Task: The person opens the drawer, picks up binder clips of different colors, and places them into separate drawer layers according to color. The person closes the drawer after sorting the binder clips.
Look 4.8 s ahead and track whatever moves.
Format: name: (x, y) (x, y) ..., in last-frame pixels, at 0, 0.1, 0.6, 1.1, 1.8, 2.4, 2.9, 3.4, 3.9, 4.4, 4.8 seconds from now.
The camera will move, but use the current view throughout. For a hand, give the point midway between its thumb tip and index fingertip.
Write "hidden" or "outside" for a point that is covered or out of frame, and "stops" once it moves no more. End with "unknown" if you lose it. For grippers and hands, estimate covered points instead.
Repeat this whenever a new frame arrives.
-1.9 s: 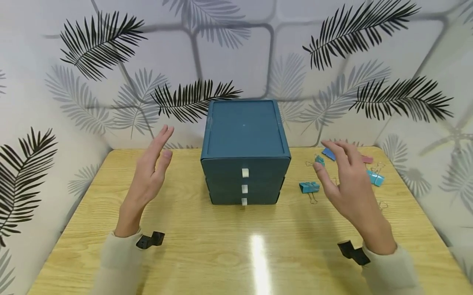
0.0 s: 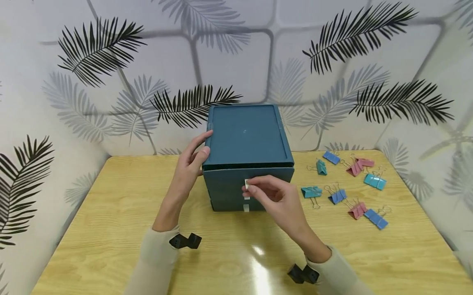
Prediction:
dark teal plastic drawer with white handle: (248, 178) (248, 181) (249, 189) (250, 196) (250, 202) stops
right hand: (249, 184) (248, 188) (249, 203) (250, 219) (251, 232) (274, 220) (324, 189) (336, 169) (346, 168) (338, 178) (333, 183)

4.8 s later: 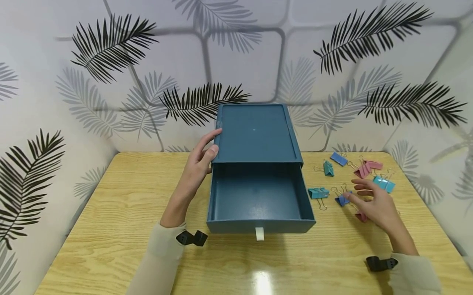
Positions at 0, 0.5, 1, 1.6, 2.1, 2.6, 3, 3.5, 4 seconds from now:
blue binder clip: (344, 199) (346, 197) (346, 198) (354, 185) (357, 183) (353, 179) (348, 178) (340, 181) (328, 180)
right hand: (341, 184) (336, 191) (333, 192) (341, 181) (345, 177) (343, 177) (343, 175) (339, 181) (331, 182)

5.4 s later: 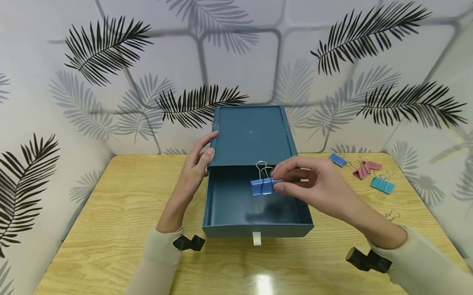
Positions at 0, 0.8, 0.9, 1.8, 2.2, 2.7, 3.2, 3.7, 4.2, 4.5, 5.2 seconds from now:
blue binder clip: (265, 186) (231, 200) (230, 202) (224, 215) stops
right hand: (275, 183) (243, 191) (241, 194) (235, 202) (253, 189) (311, 188) (346, 196) (369, 198) (376, 205) (372, 213) (373, 215)

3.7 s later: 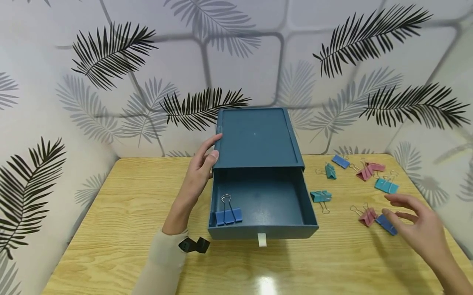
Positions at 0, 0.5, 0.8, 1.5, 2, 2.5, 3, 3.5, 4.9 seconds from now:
blue binder clip: (387, 225) (387, 225) (388, 223) (390, 224) (391, 219) (391, 211) (386, 206) (382, 203) (348, 197)
right hand: (373, 199) (380, 206) (376, 214) (377, 216) (382, 213) (382, 207) (378, 201) (375, 198) (350, 193)

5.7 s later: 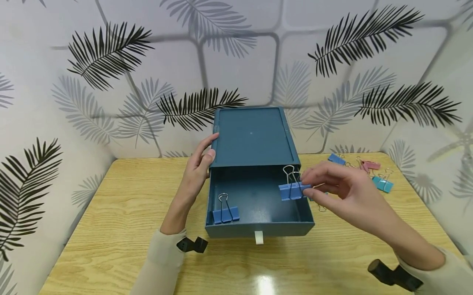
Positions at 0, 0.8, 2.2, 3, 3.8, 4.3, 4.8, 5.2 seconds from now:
blue binder clip: (293, 191) (256, 191) (239, 201) stops
right hand: (301, 186) (264, 185) (246, 191) (262, 180) (298, 165) (309, 162) (322, 157) (326, 154)

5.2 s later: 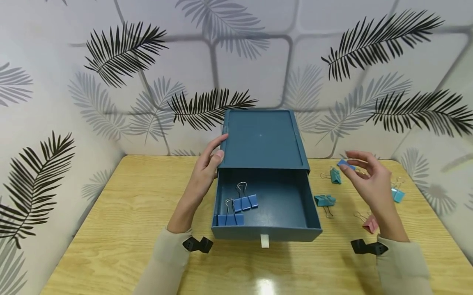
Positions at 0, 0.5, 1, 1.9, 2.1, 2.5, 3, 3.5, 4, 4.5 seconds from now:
right hand: (336, 159) (342, 158) (347, 157) (343, 160) (343, 160) (342, 164) (339, 162) (335, 165) (337, 161) (342, 159)

